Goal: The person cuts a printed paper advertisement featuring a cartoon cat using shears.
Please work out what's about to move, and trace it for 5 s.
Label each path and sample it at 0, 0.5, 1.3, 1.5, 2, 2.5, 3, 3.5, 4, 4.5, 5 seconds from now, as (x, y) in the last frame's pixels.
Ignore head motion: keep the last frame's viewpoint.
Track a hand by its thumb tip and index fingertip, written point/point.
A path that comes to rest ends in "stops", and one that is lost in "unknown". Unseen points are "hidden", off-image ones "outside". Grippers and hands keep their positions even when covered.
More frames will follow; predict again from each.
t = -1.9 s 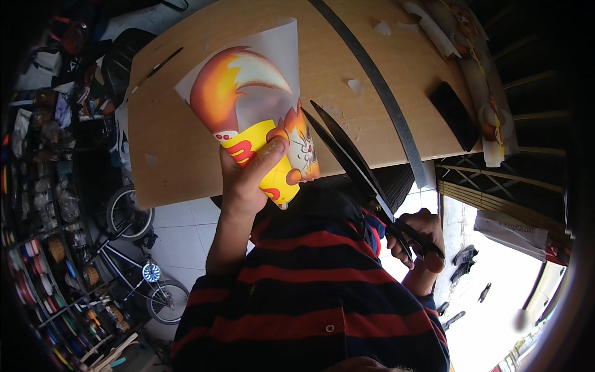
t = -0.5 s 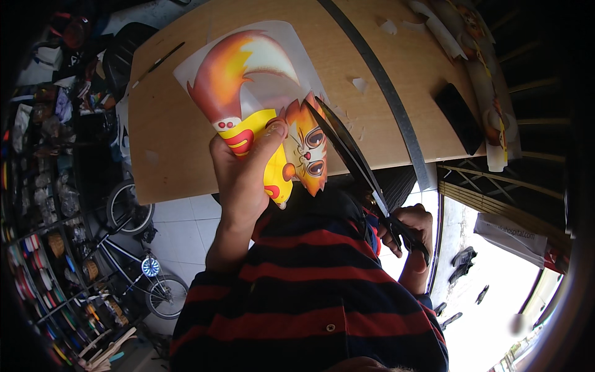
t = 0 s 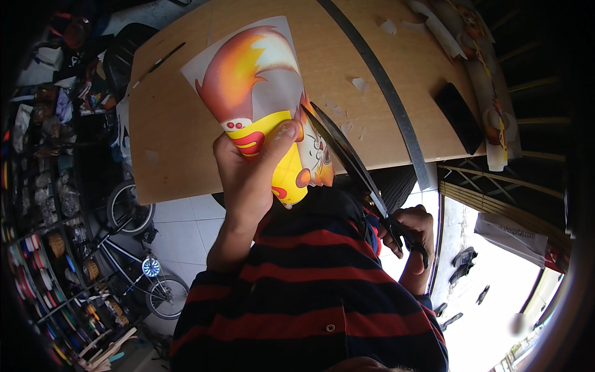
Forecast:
printed cartoon cat paper: (267, 118) (264, 118) (277, 114) (283, 117) (279, 115) (288, 112) (292, 113) (291, 109) (309, 110) (311, 111) (314, 112)
large black shears: (368, 187) (373, 185) (373, 183) (370, 180) (368, 175) (370, 174) (367, 173) (370, 169) stops
left hand: (288, 130)/(285, 108) (277, 124)/(276, 103) (300, 125)/(293, 106) (313, 122)/(306, 109) (309, 115)/(307, 104) (316, 117)/(316, 107) (322, 114)/(321, 101) (320, 110)/(316, 101) (342, 118)/(334, 108) (345, 119)/(337, 106) (350, 117)/(341, 106)
right hand: (420, 271)/(384, 233) (420, 274)/(388, 232) (417, 273)/(388, 227) (412, 276)/(387, 225) (405, 273)/(377, 222) (406, 268)/(380, 217) (396, 264)/(376, 214) (393, 263)/(380, 209) (400, 263)/(384, 209) (391, 267)/(374, 213) (389, 268)/(375, 213)

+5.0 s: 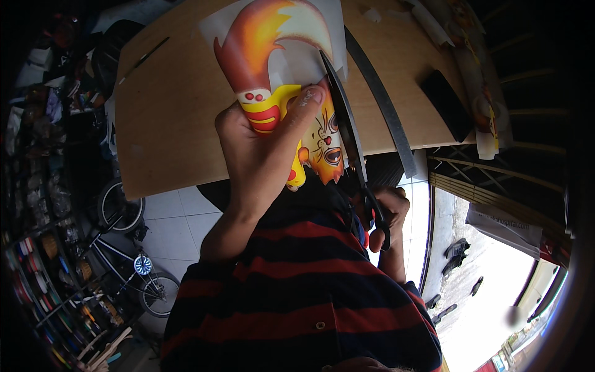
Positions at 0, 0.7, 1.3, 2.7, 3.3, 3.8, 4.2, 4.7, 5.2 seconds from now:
printed cartoon cat paper: (284, 93) (285, 92) (272, 93) (265, 87) (240, 79) (256, 96) (264, 103) (257, 111) (261, 110)
large black shears: (355, 154) (358, 151) (363, 158) (367, 169) (369, 166) (367, 171) stops
left hand: (320, 97)/(312, 87) (320, 97)/(315, 85) (300, 104)/(293, 88) (274, 119)/(265, 57) (255, 94)/(252, 54) (281, 124)/(277, 61) (297, 139)/(292, 70) (275, 148)/(278, 87) (301, 165)/(294, 79)
right hand: (373, 258)/(358, 201) (368, 253)/(362, 200) (389, 253)/(375, 204) (409, 254)/(383, 212) (414, 259)/(383, 214) stops

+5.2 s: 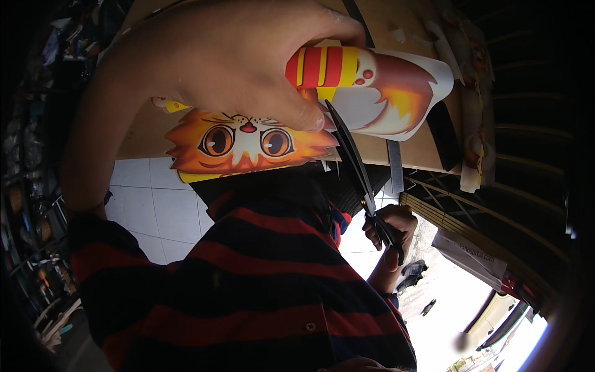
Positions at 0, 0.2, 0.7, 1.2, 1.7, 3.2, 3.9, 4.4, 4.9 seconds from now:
printed cartoon cat paper: (323, 90) (323, 88) (328, 88) (328, 101) hidden (338, 98) (330, 105) stops
left hand: (364, 159)/(356, 72) (363, 152)/(357, 66) (365, 147)/(357, 73) (351, 158)/(375, 83) unknown
right hand: (395, 274)/(368, 225) (391, 274)/(368, 224) (396, 276)/(371, 225) (401, 276)/(376, 226) (396, 276)/(379, 225) (395, 271)/(376, 223) (382, 274)/(375, 223) (399, 272)/(373, 226) (383, 269)/(370, 221)

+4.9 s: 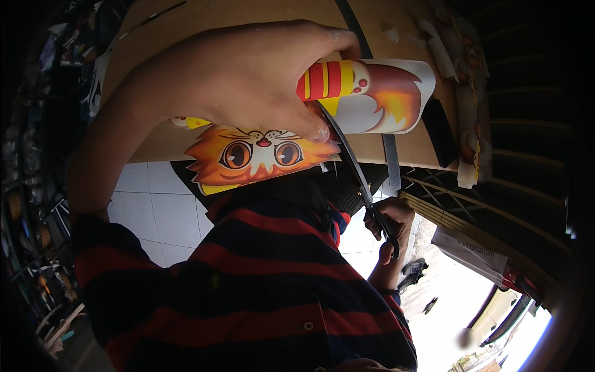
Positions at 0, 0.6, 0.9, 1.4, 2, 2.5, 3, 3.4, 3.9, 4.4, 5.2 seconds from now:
printed cartoon cat paper: (326, 101) (330, 90) (331, 101) (332, 114) (350, 129) (349, 124) (342, 117) (319, 112) (289, 121) (291, 119) (306, 89)
large black shears: (360, 178) (362, 170) (365, 165) (390, 149) (396, 136) (396, 123) (388, 118) (371, 204) (364, 192) (361, 197) (369, 176)
left hand: (313, 129)/(339, 69) (338, 125)/(343, 61) (359, 132)/(351, 70) (368, 130)/(363, 110) (381, 140)/(377, 112) (384, 141)/(378, 120) (378, 131)/(371, 106) (347, 149)/(339, 88) (270, 154)/(294, 61) (282, 158)/(316, 53) (282, 115)/(327, 22)
right hand: (383, 266)/(369, 219) (381, 265)/(359, 216) (369, 249)/(355, 219) (370, 266)/(354, 210) (371, 275)/(351, 220) (367, 281)/(349, 229) (378, 218)/(351, 211) (381, 270)/(363, 231) (408, 276)/(379, 231) (410, 280)/(378, 231) (403, 268)/(378, 219)

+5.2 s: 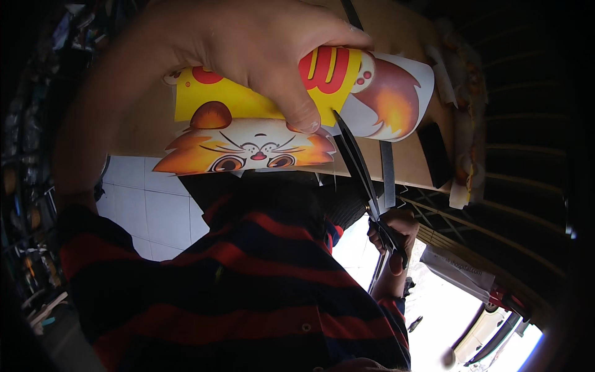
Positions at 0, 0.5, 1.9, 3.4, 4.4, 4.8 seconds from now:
printed cartoon cat paper: (323, 107) (326, 112) (319, 119) (343, 105) (329, 114) (323, 129)
left hand: (302, 128)/(346, 47) (301, 137)/(353, 61) (307, 165)/(378, 108) (338, 150)/(374, 86) (325, 143)/(362, 76) (304, 156)/(358, 82)

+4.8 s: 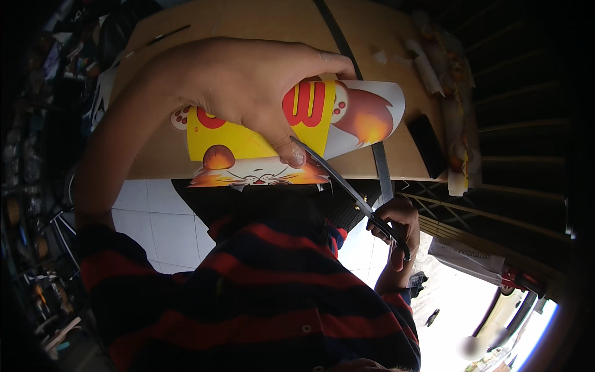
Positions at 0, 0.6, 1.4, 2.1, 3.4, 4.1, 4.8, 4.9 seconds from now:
printed cartoon cat paper: (307, 135) (324, 115) (338, 129) (340, 131) (304, 126) (284, 121) (298, 124) (298, 125)
large black shears: (353, 193) (363, 178) (367, 130) (368, 113) (366, 207) (353, 164) stops
left hand: (292, 162)/(337, 85) (329, 152)/(342, 86) (361, 154)/(346, 88) (361, 151)/(347, 98) (317, 148)/(314, 72) (303, 164)/(325, 64) (317, 167)/(341, 78) (319, 167)/(342, 76)
right hand: (402, 273)/(371, 225) (393, 264)/(357, 223) (389, 227)/(349, 212) (375, 267)/(345, 211) (388, 273)/(360, 231) (397, 280)/(364, 234) stops

